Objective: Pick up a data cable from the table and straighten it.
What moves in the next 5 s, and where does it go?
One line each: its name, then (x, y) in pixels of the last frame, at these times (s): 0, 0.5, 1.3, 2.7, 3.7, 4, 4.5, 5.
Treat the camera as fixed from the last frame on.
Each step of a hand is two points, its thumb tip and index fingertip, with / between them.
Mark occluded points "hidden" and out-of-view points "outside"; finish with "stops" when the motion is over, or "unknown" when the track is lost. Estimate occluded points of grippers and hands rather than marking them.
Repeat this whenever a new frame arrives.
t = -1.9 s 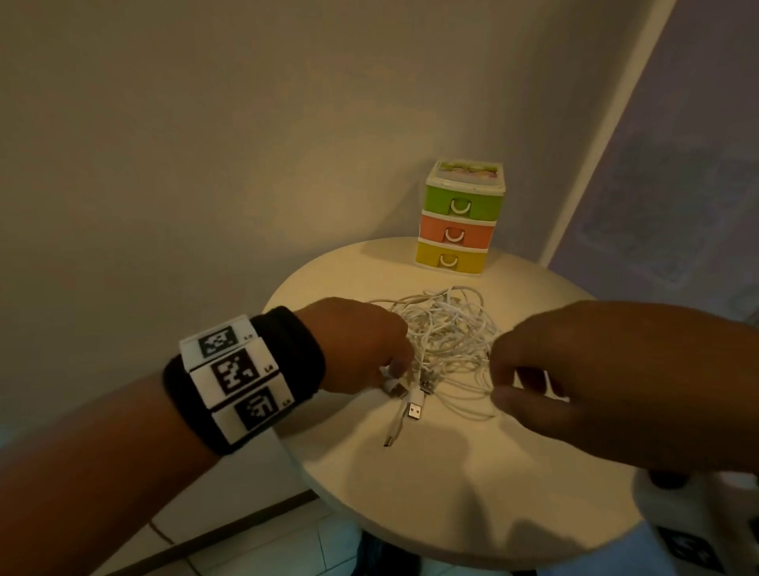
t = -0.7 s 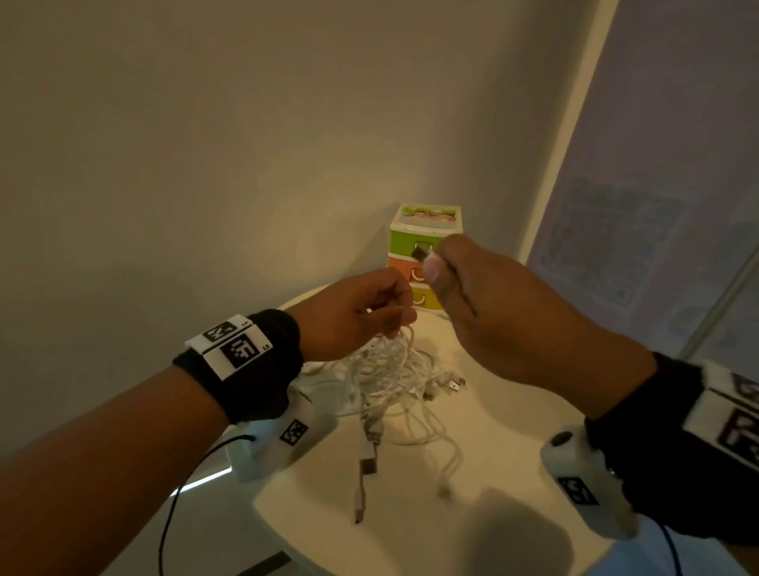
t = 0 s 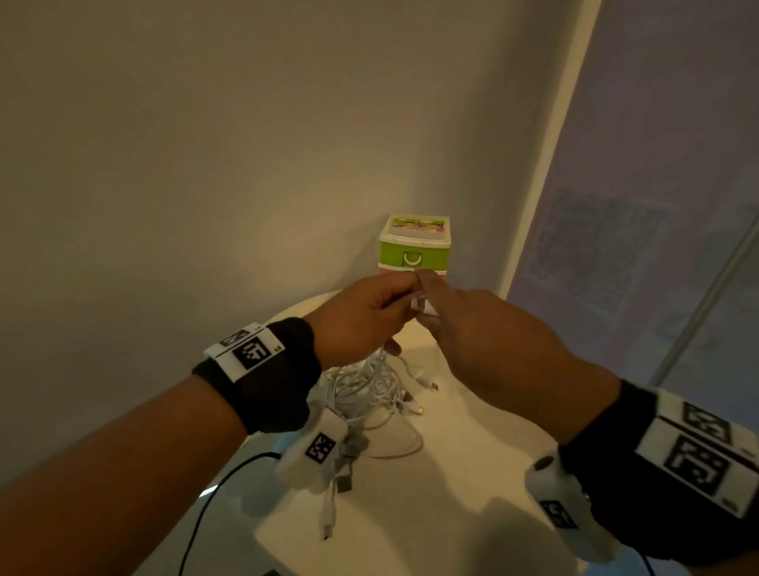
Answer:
tangled pile of white data cables: (365, 392) (368, 391) (355, 395) (359, 392) (375, 367) (391, 370) (373, 366) (379, 372)
bunch of white USB data cables: (425, 309) (430, 310) (423, 319) (426, 273) (469, 290) (420, 307) (480, 283) (449, 296)
left hand: (424, 294)/(447, 307) (422, 298)/(420, 310) (409, 314)/(413, 321) (403, 318)/(414, 319) (402, 303)/(406, 320) (419, 308)/(427, 326) (392, 309)/(387, 330) (396, 317)/(388, 339)
right hand: (422, 320)/(409, 270) (428, 328)/(416, 308) (419, 323)/(402, 302) (411, 263)/(389, 276) (472, 295)/(472, 288) (408, 317)/(411, 304) (479, 288)/(476, 281) (448, 296)/(439, 293)

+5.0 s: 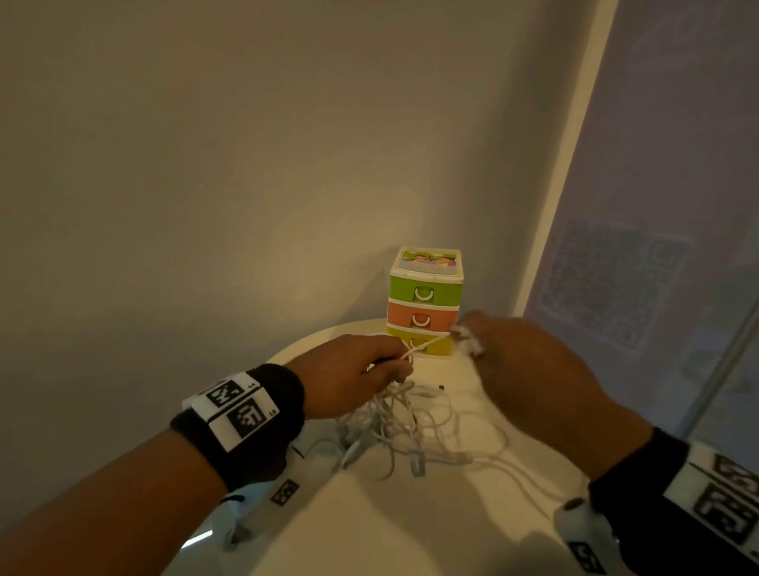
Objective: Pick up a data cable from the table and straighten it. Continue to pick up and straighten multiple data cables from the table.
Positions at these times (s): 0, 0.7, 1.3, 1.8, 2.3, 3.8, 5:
tangled pile of white data cables: (391, 422) (389, 424) (373, 404) (371, 409) (388, 439) (388, 385) (385, 390)
bunch of white USB data cables: (466, 340) (427, 376) (528, 308) (508, 352) (423, 423) (450, 371) (443, 394)
left hand: (410, 361)/(401, 386) (415, 353)/(440, 353) (401, 357)/(409, 357) (374, 367)/(386, 372) (389, 409)/(397, 396) (394, 364)/(426, 352) (380, 344)/(380, 340)
right hand: (465, 339)/(455, 335) (434, 380)/(420, 331) (534, 307)/(524, 308) (511, 349)/(496, 338) (415, 425)/(401, 405) (418, 361)/(441, 394) (415, 386)/(424, 404)

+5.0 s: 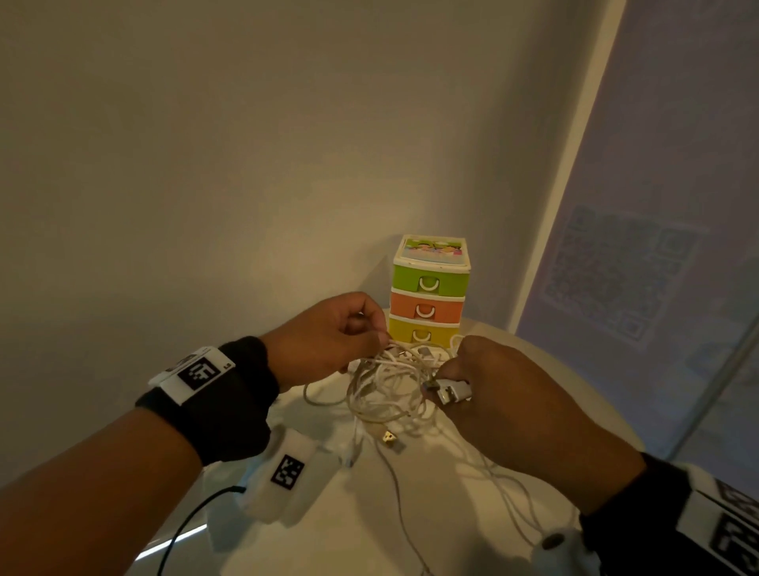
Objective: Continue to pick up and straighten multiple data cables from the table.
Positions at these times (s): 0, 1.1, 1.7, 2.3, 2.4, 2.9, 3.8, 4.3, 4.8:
tangled pile of white data cables: (391, 386) (402, 377) (403, 391) (405, 389) (405, 385) (404, 375) (415, 378) (417, 395) (439, 405)
bunch of white USB data cables: (453, 391) (478, 370) (479, 361) (474, 358) (471, 366) (479, 360) (480, 363) (484, 368) (500, 351)
left hand: (385, 337)/(386, 333) (368, 345)/(376, 317) (370, 361)/(382, 326) (396, 355)/(378, 368) (394, 344)/(384, 362) (377, 325)/(383, 342) (385, 348)/(376, 313) (368, 340)/(378, 342) (364, 337)/(359, 350)
right hand: (423, 382)/(433, 401) (441, 363)/(476, 398) (446, 359)/(456, 378) (436, 356)/(444, 377) (435, 363)/(454, 393) (446, 365)/(463, 388) (453, 367)/(475, 393) (463, 374)/(484, 401) (471, 341)/(509, 380)

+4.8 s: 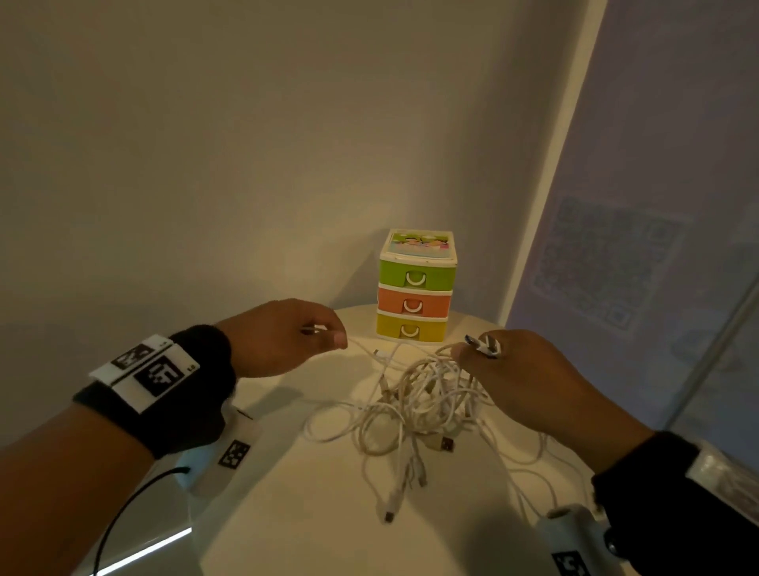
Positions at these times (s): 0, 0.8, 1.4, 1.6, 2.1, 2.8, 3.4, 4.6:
tangled pile of white data cables: (425, 401) (362, 414) (365, 419) (364, 415) (363, 408) (373, 421) (350, 393) (392, 419)
bunch of white USB data cables: (484, 346) (538, 273) (435, 354) (433, 353) (554, 247) (466, 356) (485, 351) (472, 309)
left hand: (348, 335)/(344, 348) (397, 365)/(385, 379) (413, 322)/(422, 341) (411, 327)/(416, 347) (384, 335)/(388, 358) (400, 384)/(407, 375) (393, 305)/(387, 307) (410, 341)/(422, 345)
right hand: (456, 336)/(493, 374) (508, 244)/(520, 300) (439, 354)/(414, 278) (440, 341)/(414, 319) (561, 254)/(530, 241) (436, 354)/(448, 358) (455, 339)/(474, 359) (454, 301)/(453, 305)

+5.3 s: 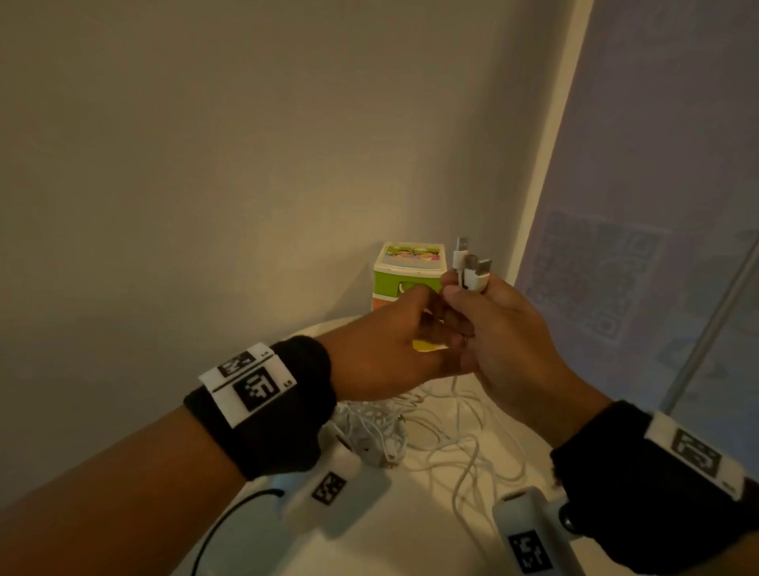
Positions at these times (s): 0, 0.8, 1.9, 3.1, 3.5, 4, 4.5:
tangled pile of white data cables: (377, 428) (377, 428) (390, 433) (353, 433) (379, 443) (351, 436) (352, 411)
bunch of white USB data cables: (471, 273) (454, 299) (425, 342) (513, 319) (475, 312) (509, 323) (453, 367)
left hand: (471, 354)/(463, 310) (466, 272)/(471, 262) (405, 373)/(395, 361) (405, 309)/(403, 328) (473, 337)/(479, 344) (346, 428)/(361, 408) (359, 469)/(365, 446)
right hand: (449, 287)/(436, 281) (433, 300)/(413, 320) (418, 345)/(427, 378) (551, 340)/(539, 376) (471, 324)/(467, 351) (530, 330)/(522, 328) (437, 364)/(468, 397)

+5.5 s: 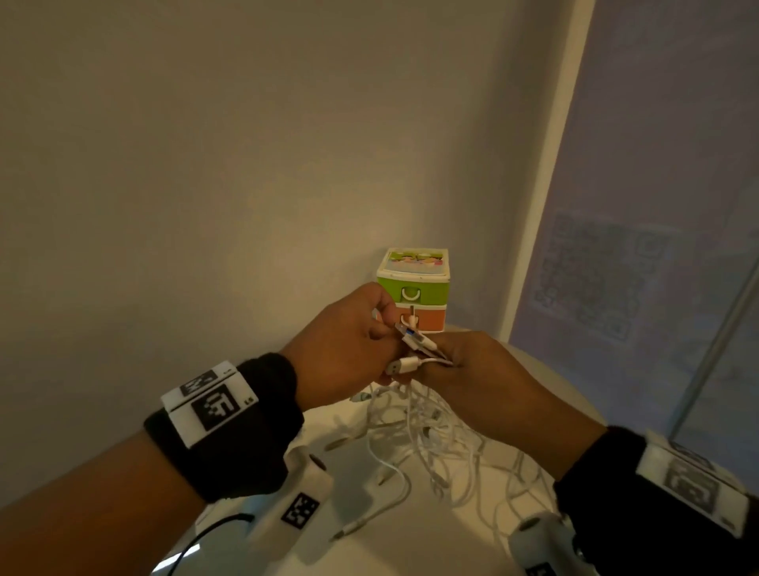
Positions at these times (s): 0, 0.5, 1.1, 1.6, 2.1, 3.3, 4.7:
tangled pile of white data cables: (409, 430) (415, 440) (362, 416) (385, 442) (347, 404) (370, 420) (367, 460)
bunch of white USB data cables: (417, 349) (464, 299) (557, 261) (405, 372) (499, 301) (446, 338) (463, 368)
left hand: (407, 333)/(399, 324) (423, 374)/(425, 372) (382, 352)/(373, 380) (398, 371)/(419, 370) (364, 338)/(355, 360) (384, 334)/(373, 346) (491, 383)/(485, 357)
right hand: (398, 360)/(386, 372) (446, 294)/(432, 337) (543, 251)/(536, 293) (397, 376)/(406, 362) (492, 306)/(506, 317) (437, 345)/(442, 337) (464, 372)/(463, 363)

